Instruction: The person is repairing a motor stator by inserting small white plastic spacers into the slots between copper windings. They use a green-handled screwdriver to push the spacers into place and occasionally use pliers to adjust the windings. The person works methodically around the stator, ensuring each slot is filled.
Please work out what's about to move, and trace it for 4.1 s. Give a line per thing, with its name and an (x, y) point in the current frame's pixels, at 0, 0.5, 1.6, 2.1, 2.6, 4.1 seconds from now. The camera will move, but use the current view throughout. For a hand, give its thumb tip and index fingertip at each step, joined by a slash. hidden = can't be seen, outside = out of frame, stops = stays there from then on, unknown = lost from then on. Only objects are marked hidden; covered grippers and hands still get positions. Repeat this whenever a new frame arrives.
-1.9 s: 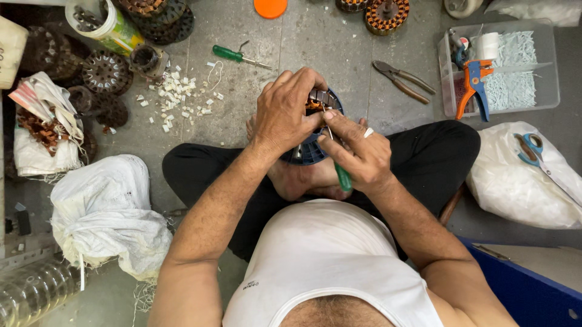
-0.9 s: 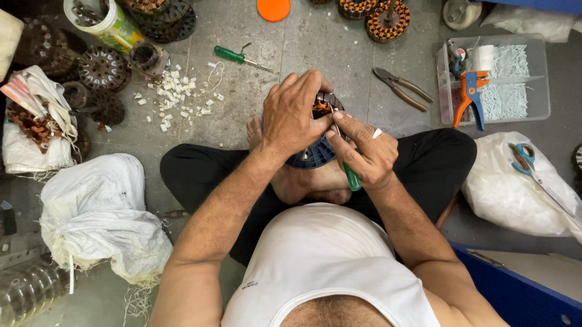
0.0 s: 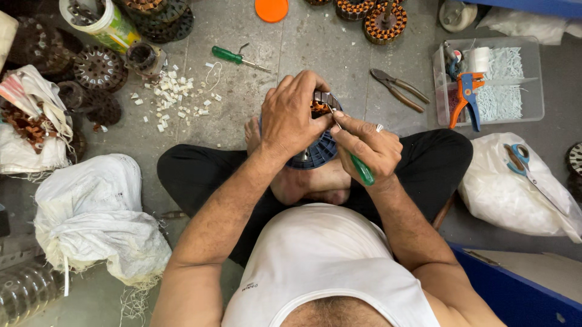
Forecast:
copper-wound motor stator with shaft: (319, 106) (317, 106) (314, 112) (304, 113) stops
green-handled screwdriver: (355, 158) (372, 153) (360, 131) (357, 136) (351, 154) (385, 146)
left hand: (333, 114)/(322, 89) (340, 116)/(323, 92) (335, 123)/(323, 105) (324, 144)/(283, 80) (317, 147)/(281, 82) (299, 140)/(301, 93)
right hand: (334, 126)/(335, 128) (345, 128)/(351, 126) (331, 116)/(331, 104) (327, 124)/(332, 105) (318, 143)/(327, 121) (351, 139)/(360, 129)

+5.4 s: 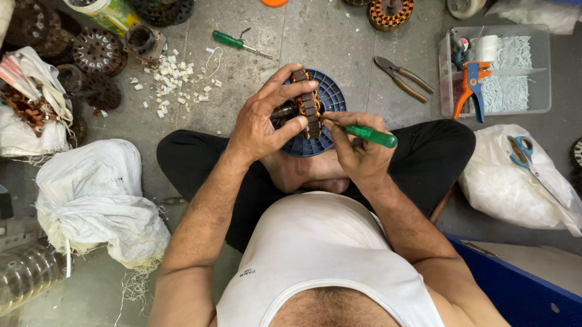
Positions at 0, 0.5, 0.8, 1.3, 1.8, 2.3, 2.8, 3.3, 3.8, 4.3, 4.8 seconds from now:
copper-wound motor stator with shaft: (306, 104) (305, 103) (305, 103) (304, 104) (303, 103) (302, 105) (301, 104) (303, 103) (303, 104) (312, 99) (321, 95)
green-handled screwdriver: (360, 131) (375, 133) (375, 140) (358, 144) (362, 142) (343, 135) (346, 123) (354, 112) (393, 104) (381, 95) (391, 100)
left hand: (302, 126)/(310, 88) (300, 125)/(309, 86) (300, 124)/(309, 86) (298, 126)/(309, 88) (317, 139)/(298, 104) (314, 139)/(292, 120) (316, 138)/(302, 119) (317, 138)/(299, 124) (316, 142)/(296, 124) (313, 144)/(294, 107) (272, 131)/(249, 102)
right hand: (328, 120)/(344, 115) (336, 123)/(357, 118) (336, 127)/(353, 128) (328, 123)/(342, 126) (333, 121)/(351, 119) (325, 117)/(342, 113) (328, 111)/(344, 103) (331, 108)/(351, 94) (352, 106)/(374, 92) (376, 108)/(382, 96) (470, 92)/(476, 85)

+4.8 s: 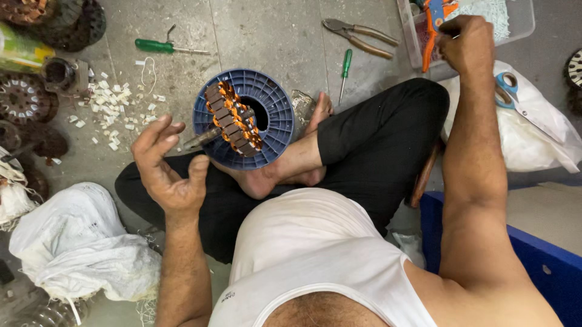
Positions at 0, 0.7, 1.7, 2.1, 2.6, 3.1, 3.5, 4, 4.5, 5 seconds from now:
white plastic bag: (517, 123) (517, 123) (506, 122) (496, 117) (499, 114) (507, 122) (505, 115) (505, 111) (512, 121) (519, 114)
left hand: (207, 161)/(174, 136) (184, 158)/(156, 140) (181, 148)/(160, 140) (191, 153)/(169, 141) (191, 153)/(168, 141) (189, 154)/(168, 144) (188, 156)/(168, 146) (194, 155)/(176, 145) (194, 158)/(175, 148) (187, 158)/(167, 148)
right hand: (440, 37)/(445, 26) (481, 94)/(483, 83) (488, 92)/(484, 87) (488, 81)/(488, 82) (463, 86)/(463, 81) (479, 99)/(488, 93) (480, 91)/(488, 86) (483, 94)/(484, 91) (493, 82)/(495, 79) (491, 74)/(485, 73)

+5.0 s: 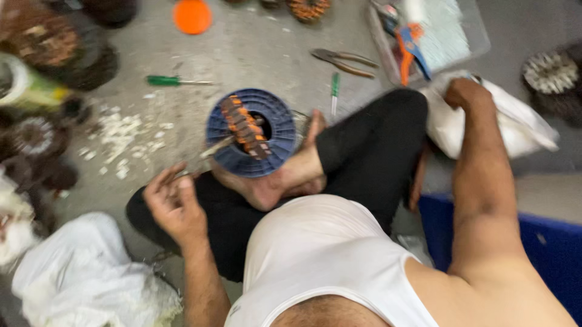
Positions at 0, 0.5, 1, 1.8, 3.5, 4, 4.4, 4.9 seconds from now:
white plastic bag: (489, 118) (470, 111) (477, 119) (480, 123) (462, 120) stops
left hand: (184, 180)/(166, 172) (184, 177)/(164, 171) (187, 176)/(169, 171) (190, 173)/(175, 164) (195, 173)/(182, 165) (186, 182)/(173, 175) (190, 179)/(175, 171) (189, 178)/(175, 170)
right hand: (459, 86)/(454, 85) (491, 82)/(477, 75) (467, 100)/(467, 95) (468, 97)/(471, 96) (431, 62)/(432, 50) (317, 77)/(314, 65) (324, 74)/(320, 62) (323, 78)/(323, 73)

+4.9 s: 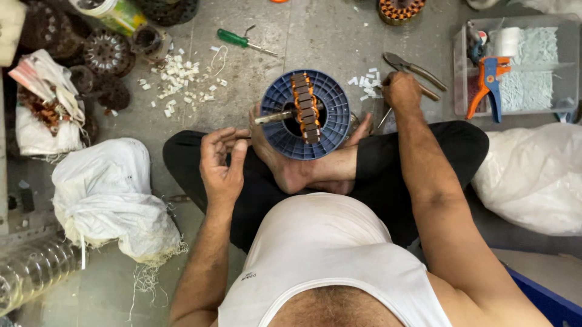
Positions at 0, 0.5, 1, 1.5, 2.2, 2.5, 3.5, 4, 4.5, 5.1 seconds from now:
copper-wound motor stator with shaft: (306, 107) (306, 107) (306, 107) (306, 107) (306, 107) (306, 107) (321, 107) stops
single white plastic spacer: hidden hidden hidden (375, 101) (333, 171) (340, 140) (334, 117) (332, 115) (331, 122) (330, 122)
left hand: (242, 143)/(231, 131) (252, 135)/(239, 122) (265, 136)/(252, 122) (299, 153)/(293, 138) (332, 174)/(328, 166) (330, 150)/(323, 140) (316, 123)/(324, 90) (316, 124)/(324, 92) (319, 127)/(327, 93) (320, 128)/(326, 92)
right hand: (384, 88)/(386, 82) (376, 95)/(378, 82) (382, 85)/(384, 75) (377, 108)/(380, 94) (339, 170)/(341, 165) (345, 144)/(345, 135) (338, 124)/(341, 116) (339, 124)/(338, 113) (338, 119)/(340, 111) (334, 122)/(336, 114)

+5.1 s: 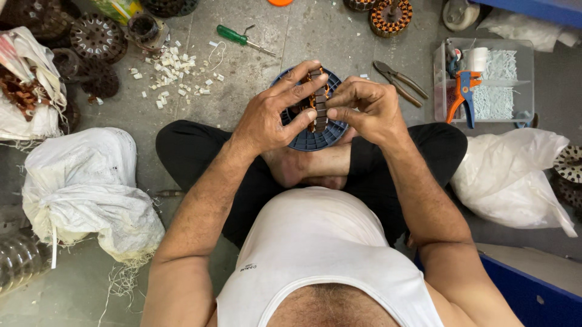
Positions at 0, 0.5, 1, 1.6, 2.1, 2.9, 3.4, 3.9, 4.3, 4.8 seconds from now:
green-handled screwdriver: (398, 110) (398, 110) (398, 110) (398, 110) (398, 110) (398, 110) (386, 99) (410, 93) (338, 136) (303, 147)
single white plastic spacer: (325, 113) (325, 112) (323, 114) (322, 113) (322, 126) hidden hidden hidden hidden hidden
left hand: (316, 118)/(325, 82) (313, 122)/(322, 82) (313, 123)/(321, 83) (312, 123)/(315, 76) (319, 140)/(316, 77) (317, 137)/(315, 76) (314, 119)/(319, 77) (312, 118)/(316, 75) stops
right hand: (329, 113)/(331, 105) (333, 113)/(334, 103) (328, 113)/(330, 104) (329, 112)/(335, 98) (326, 125)/(328, 109) (337, 119)/(339, 105) (377, 117)/(396, 98) (386, 101)/(407, 90) (335, 132)/(354, 122) (324, 135)/(342, 123)

